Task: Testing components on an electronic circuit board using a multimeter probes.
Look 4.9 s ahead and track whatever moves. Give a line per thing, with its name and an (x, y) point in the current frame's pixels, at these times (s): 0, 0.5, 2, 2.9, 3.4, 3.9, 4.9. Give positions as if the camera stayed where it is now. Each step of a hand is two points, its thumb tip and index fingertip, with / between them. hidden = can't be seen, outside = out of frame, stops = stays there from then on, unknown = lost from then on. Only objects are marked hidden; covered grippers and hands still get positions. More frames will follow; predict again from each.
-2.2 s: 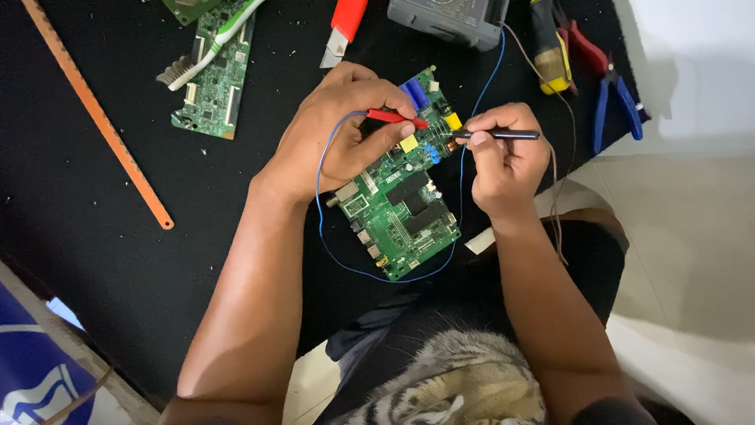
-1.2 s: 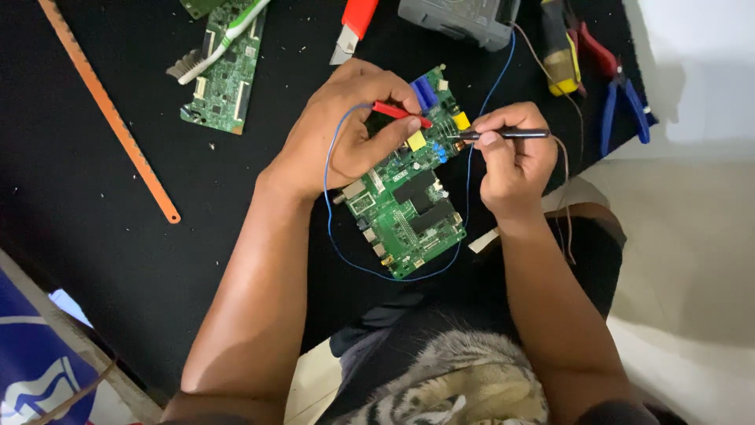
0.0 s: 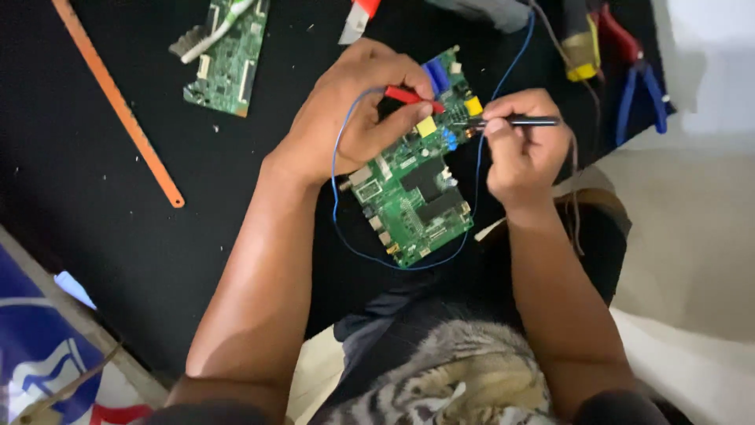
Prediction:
red multimeter probe: (413, 99) (410, 103) (410, 99) (411, 111) (414, 126) (411, 100) (392, 78)
left hand: (421, 117)/(427, 103) (419, 123)/(423, 109) (416, 117)/(424, 105) (417, 131)/(422, 117) (415, 149)/(425, 128) (423, 111)/(420, 100) (402, 94)/(400, 77)
right hand: (498, 125)/(492, 119) (490, 118)/(492, 112) (492, 122)/(490, 116) (490, 132)/(488, 124) (487, 136)/(483, 131) (494, 130)/(488, 123) (496, 133)/(491, 121)

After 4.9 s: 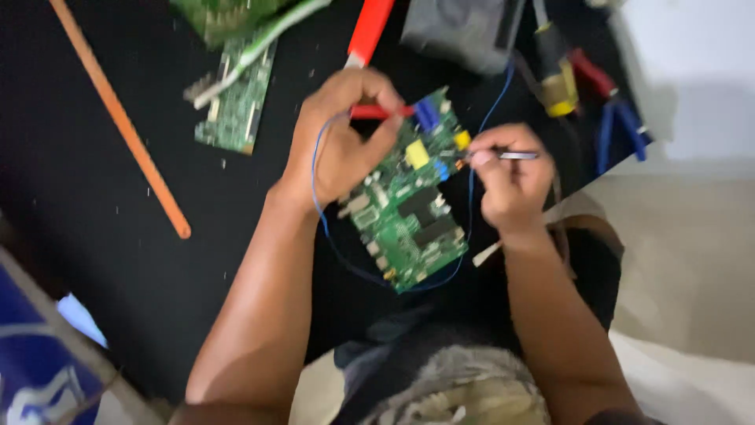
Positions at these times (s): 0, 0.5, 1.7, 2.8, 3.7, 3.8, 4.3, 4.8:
red multimeter probe: (381, 112) (381, 80) (357, 93) (369, 91) (386, 97) (384, 97) (381, 98) (393, 106)
black multimeter probe: (499, 155) (514, 141) (495, 149) (502, 151) (507, 151) (509, 152) (515, 151) (531, 152)
left hand: (391, 125)/(388, 111) (393, 92)/(383, 63) (372, 105)/(353, 84) (387, 102)/(372, 76) (404, 110)/(400, 94) (405, 108)/(401, 96) (403, 109)/(396, 96) (410, 120)/(406, 110)
right hand: (482, 158)/(478, 148) (497, 144)/(496, 132) (482, 153)/(478, 144) (487, 153)/(485, 145) (492, 153)/(488, 146) (495, 156)/(490, 147) (505, 151)/(497, 142) (516, 151)/(516, 141)

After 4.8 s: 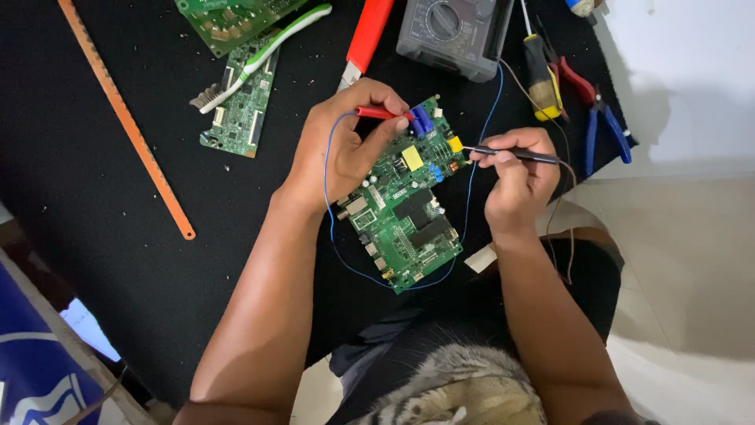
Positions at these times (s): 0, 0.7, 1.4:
right hand: (502, 154)/(501, 146) (515, 166)/(515, 155) (512, 159)/(510, 152)

